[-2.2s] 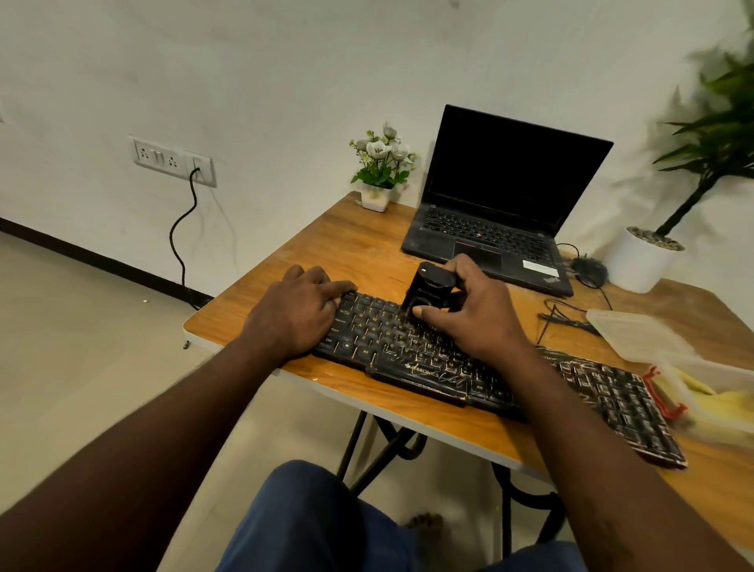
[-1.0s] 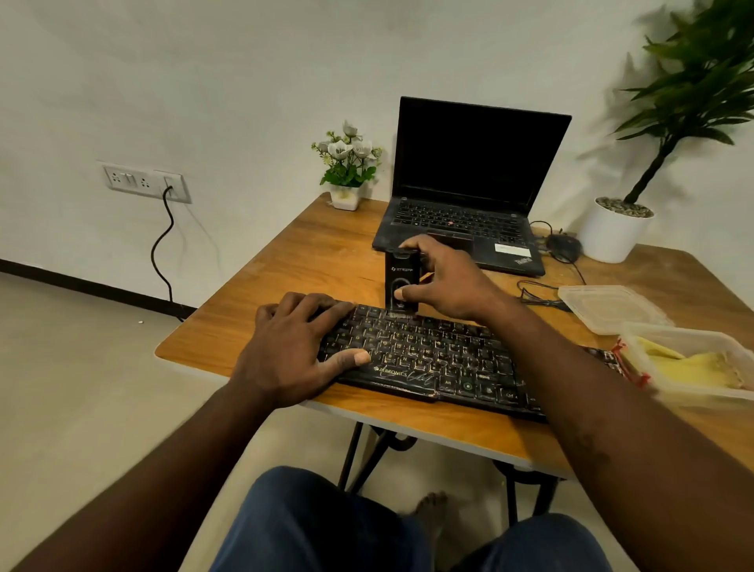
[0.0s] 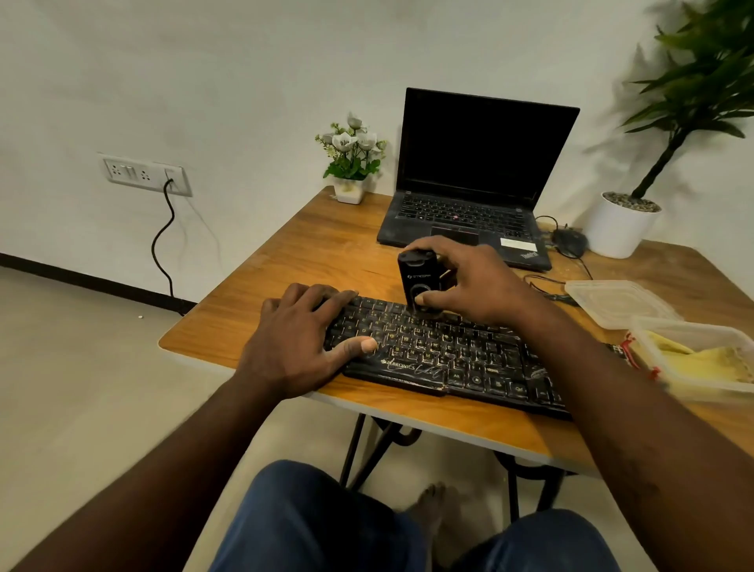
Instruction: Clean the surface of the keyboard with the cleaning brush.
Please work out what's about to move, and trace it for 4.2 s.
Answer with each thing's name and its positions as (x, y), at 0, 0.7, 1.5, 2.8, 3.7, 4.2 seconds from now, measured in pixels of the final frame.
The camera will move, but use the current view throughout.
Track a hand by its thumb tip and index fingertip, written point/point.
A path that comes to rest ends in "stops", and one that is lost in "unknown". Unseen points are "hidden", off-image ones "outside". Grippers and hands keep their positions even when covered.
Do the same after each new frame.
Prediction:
black cleaning brush: (421, 280) (399, 271) (431, 288) (388, 279) (411, 298) (387, 309)
left hand: (369, 334)/(353, 288) (369, 333)/(351, 286) (367, 332)/(346, 285) (338, 315)/(344, 286) (325, 307)/(338, 279) (317, 303)/(335, 276)
right hand: (423, 295)/(413, 241) (401, 287)/(385, 233) (432, 305)/(415, 252) (380, 296)/(388, 252) (410, 310)/(401, 260) (383, 327)/(375, 274)

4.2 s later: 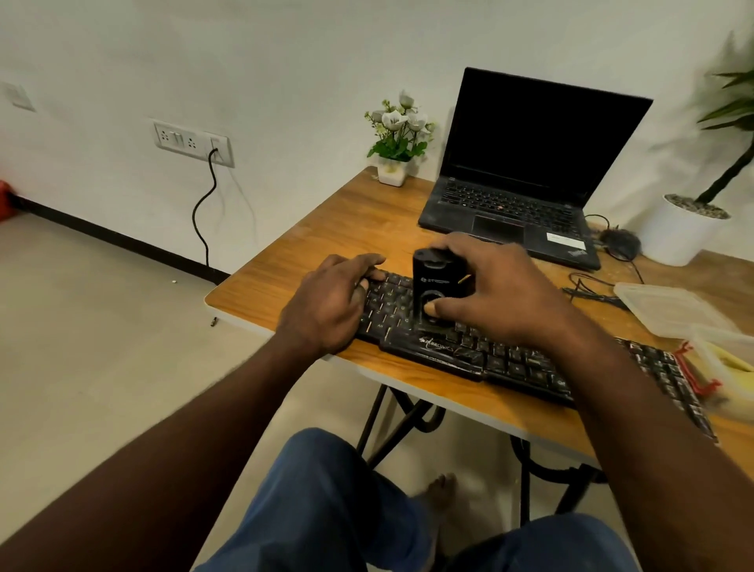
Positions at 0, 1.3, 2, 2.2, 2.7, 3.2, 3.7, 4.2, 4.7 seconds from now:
black cleaning brush: (436, 288) (443, 327) (398, 285) (384, 294) (391, 301) (404, 300) (467, 281) (423, 278) (370, 290)
left hand: (361, 277)/(380, 252) (359, 276)/(382, 254) (363, 280)/(379, 266) (371, 286)/(381, 261) (361, 283)/(379, 255) (355, 281)/(375, 249) (380, 282)/(385, 259) (371, 257)/(380, 259) (357, 267)/(366, 244)
right hand: (430, 304)/(427, 250) (429, 351)/(429, 288) (391, 298)/(392, 247) (385, 309)/(379, 263) (387, 319)/(388, 272) (399, 318)/(400, 272) (464, 290)/(479, 240) (420, 298)/(422, 259) (365, 307)/(377, 272)

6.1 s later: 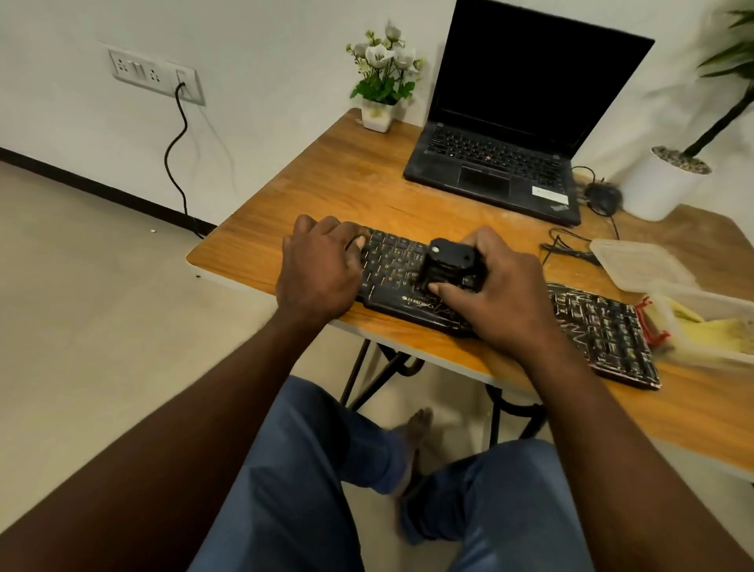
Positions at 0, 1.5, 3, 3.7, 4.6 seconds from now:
black cleaning brush: (449, 268) (391, 249) (488, 258) (453, 282) (452, 304)
right hand: (435, 289)/(457, 259) (389, 270)/(402, 239) (471, 280)/(486, 247) (445, 310)/(448, 272) (433, 324)/(443, 292)

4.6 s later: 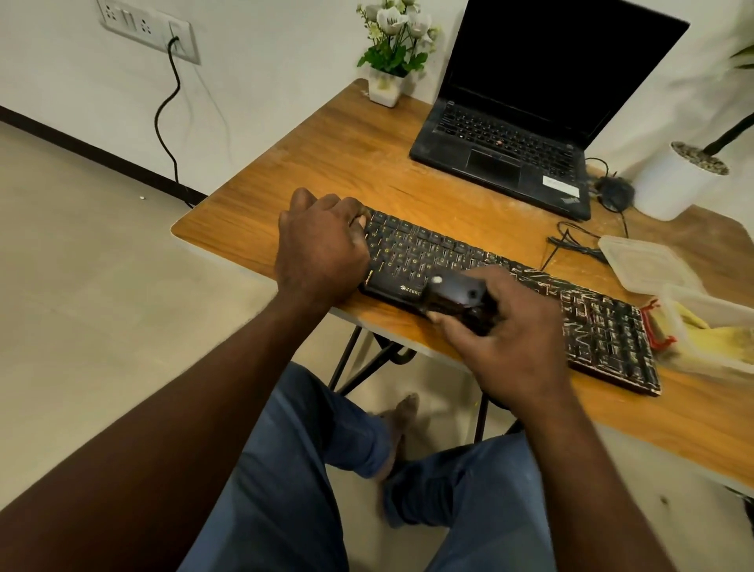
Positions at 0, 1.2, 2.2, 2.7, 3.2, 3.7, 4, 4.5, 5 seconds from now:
black cleaning brush: (456, 297) (467, 308) (433, 280) (517, 255) (491, 248) (475, 250) (494, 286) (390, 255) (494, 292)
left hand: (355, 216)/(356, 206) (355, 216)/(357, 208) (354, 217)/(357, 205) (355, 216)/(356, 205) (354, 217)/(356, 208) (353, 217)/(355, 206) (352, 216)/(355, 204) (344, 206)/(349, 196) (346, 209)/(349, 196)
right hand: (434, 317)/(447, 284) (449, 331)/(470, 292) (411, 301)/(432, 265) (512, 263)/(548, 212) (490, 251)/(515, 193) (468, 275)/(482, 191) (478, 311)/(493, 267) (378, 274)/(395, 239) (476, 315)/(495, 277)

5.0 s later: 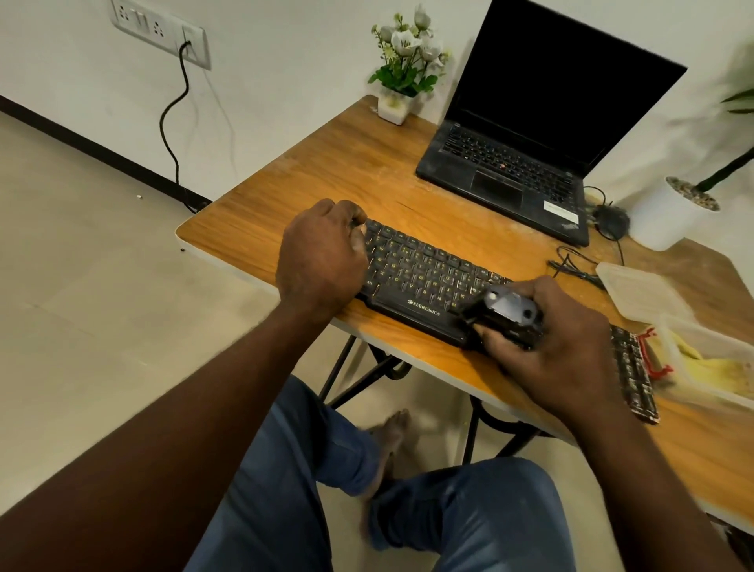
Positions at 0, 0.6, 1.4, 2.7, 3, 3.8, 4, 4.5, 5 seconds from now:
black cleaning brush: (501, 314) (519, 318) (476, 271) (447, 268) (444, 264) (421, 229) (429, 217) (408, 223) (426, 204)
left hand: (356, 223)/(359, 210) (356, 223)/(358, 211) (357, 225)/(361, 214) (360, 226)/(364, 214) (360, 225)/(364, 216) (372, 204)/(365, 198) (383, 204)/(373, 194) (379, 206)/(375, 191) (359, 207)/(368, 190)
right hand: (482, 336)/(503, 298) (494, 339)/(518, 304) (465, 295)/(476, 258) (440, 291)/(450, 257) (438, 288)/(445, 254) (418, 247)/(427, 219) (423, 239)/(432, 207) (402, 246)/(408, 209) (414, 225)/(432, 192)

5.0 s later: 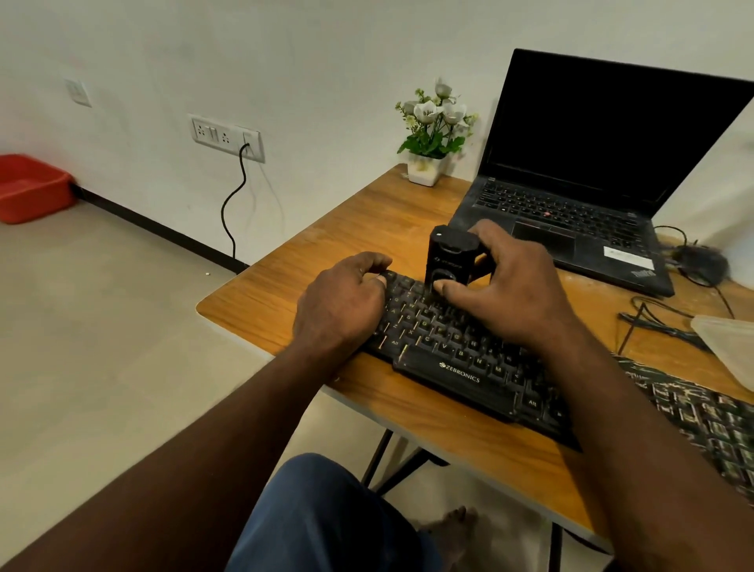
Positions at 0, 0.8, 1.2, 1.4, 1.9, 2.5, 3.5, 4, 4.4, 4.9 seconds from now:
black cleaning brush: (450, 262) (487, 258) (483, 260) (480, 262) (477, 269) (479, 270) (518, 284) (502, 273) (498, 288) (507, 286)
left hand: (378, 270)/(388, 252) (400, 280)/(409, 270) (401, 279)/(408, 266) (423, 294)/(422, 281) (423, 293)/(425, 281) (423, 294)/(425, 283) (421, 293)/(425, 282) (423, 294)/(425, 284) stops
right hand: (438, 286)/(456, 247) (475, 281)/(489, 241) (473, 278)/(485, 239) (470, 281)/(481, 240) (473, 296)/(475, 252) (472, 293)/(478, 252) (507, 302)/(512, 264) (492, 292)/(502, 253) (493, 304)/(500, 265) (497, 302)/(506, 266)

